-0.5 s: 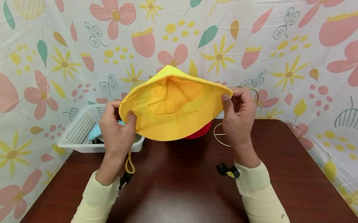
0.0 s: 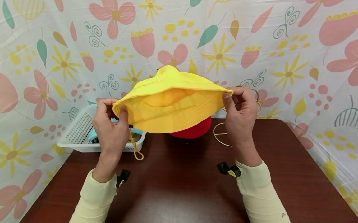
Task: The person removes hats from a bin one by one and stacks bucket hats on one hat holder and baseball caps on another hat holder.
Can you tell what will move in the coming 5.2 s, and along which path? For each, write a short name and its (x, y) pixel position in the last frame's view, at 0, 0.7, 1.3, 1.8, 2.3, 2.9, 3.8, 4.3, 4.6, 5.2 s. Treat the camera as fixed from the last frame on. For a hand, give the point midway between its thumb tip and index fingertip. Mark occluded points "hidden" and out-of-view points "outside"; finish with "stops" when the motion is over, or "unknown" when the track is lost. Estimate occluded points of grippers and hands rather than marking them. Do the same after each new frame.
yellow bucket hat: (172, 101) (168, 90) (170, 96) (172, 96) (174, 93) (176, 93) (180, 92) (182, 97) (182, 102) (183, 99)
left hand: (126, 104) (119, 102) (125, 103) (125, 103) (130, 97) (140, 93) (154, 97) (159, 100) (161, 100) (164, 104)
right hand: (231, 92) (223, 93) (228, 91) (227, 92) (225, 91) (222, 90) (217, 92) (213, 98) (212, 102) (214, 102)

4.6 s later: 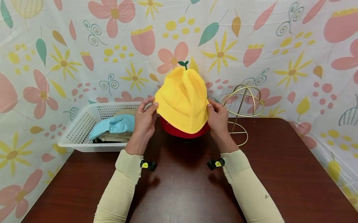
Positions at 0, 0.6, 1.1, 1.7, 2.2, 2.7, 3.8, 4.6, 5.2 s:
yellow bucket hat: (183, 101) (184, 98) (184, 105) (187, 113) stops
left hand: (162, 100) (164, 103) (165, 105) (170, 114) (170, 114) (170, 113) (170, 113) (166, 114) (162, 116)
right hand: (214, 101) (215, 101) (214, 107) (217, 110) (216, 111) (216, 111) (213, 107) (206, 108) (183, 116)

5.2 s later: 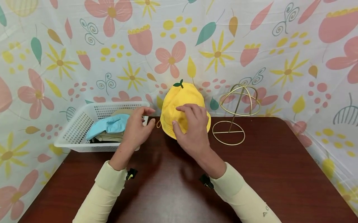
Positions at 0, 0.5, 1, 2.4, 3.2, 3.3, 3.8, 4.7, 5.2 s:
light blue bucket hat: (111, 125) (111, 125) (111, 125) (115, 124) (115, 120) (115, 120) (110, 113) (103, 109) (102, 120)
left hand: (160, 115) (147, 116) (136, 113) (128, 126) (116, 118) (115, 116) (106, 103) (90, 95) (85, 96)
right hand: (181, 116) (158, 129) (145, 137) (141, 141) stops

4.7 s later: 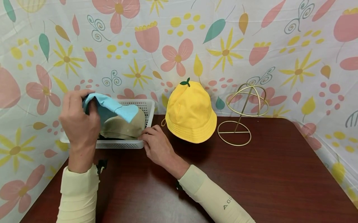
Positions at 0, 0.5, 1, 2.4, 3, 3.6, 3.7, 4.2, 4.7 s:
light blue bucket hat: (110, 108) (110, 119) hidden (135, 133) (159, 133) (173, 142) (173, 142) (170, 143) (168, 126)
right hand: (147, 140) (147, 141) (147, 143) (173, 139) (187, 120) (185, 119) (184, 119) (184, 120) (210, 116)

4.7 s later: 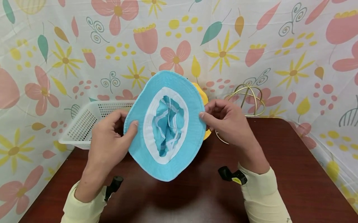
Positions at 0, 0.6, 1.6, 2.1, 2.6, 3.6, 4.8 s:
light blue bucket hat: (166, 126) (168, 113) (164, 108) (171, 127) (171, 108) (185, 87) (187, 102)
left hand: (141, 121) (120, 110) (101, 137) unknown
right hand: (208, 116) (232, 105) (226, 100) (220, 97) (232, 93) (234, 87) (220, 102)

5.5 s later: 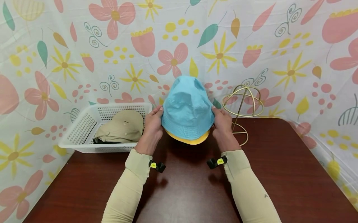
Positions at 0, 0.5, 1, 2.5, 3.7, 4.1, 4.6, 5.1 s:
left hand: (168, 107) (170, 110) (171, 111) (174, 113) (150, 117) (136, 122) (128, 122) (124, 128)
right hand: (219, 110) (219, 112) (216, 114) (220, 107) (171, 118) (150, 135) (144, 140) (144, 142)

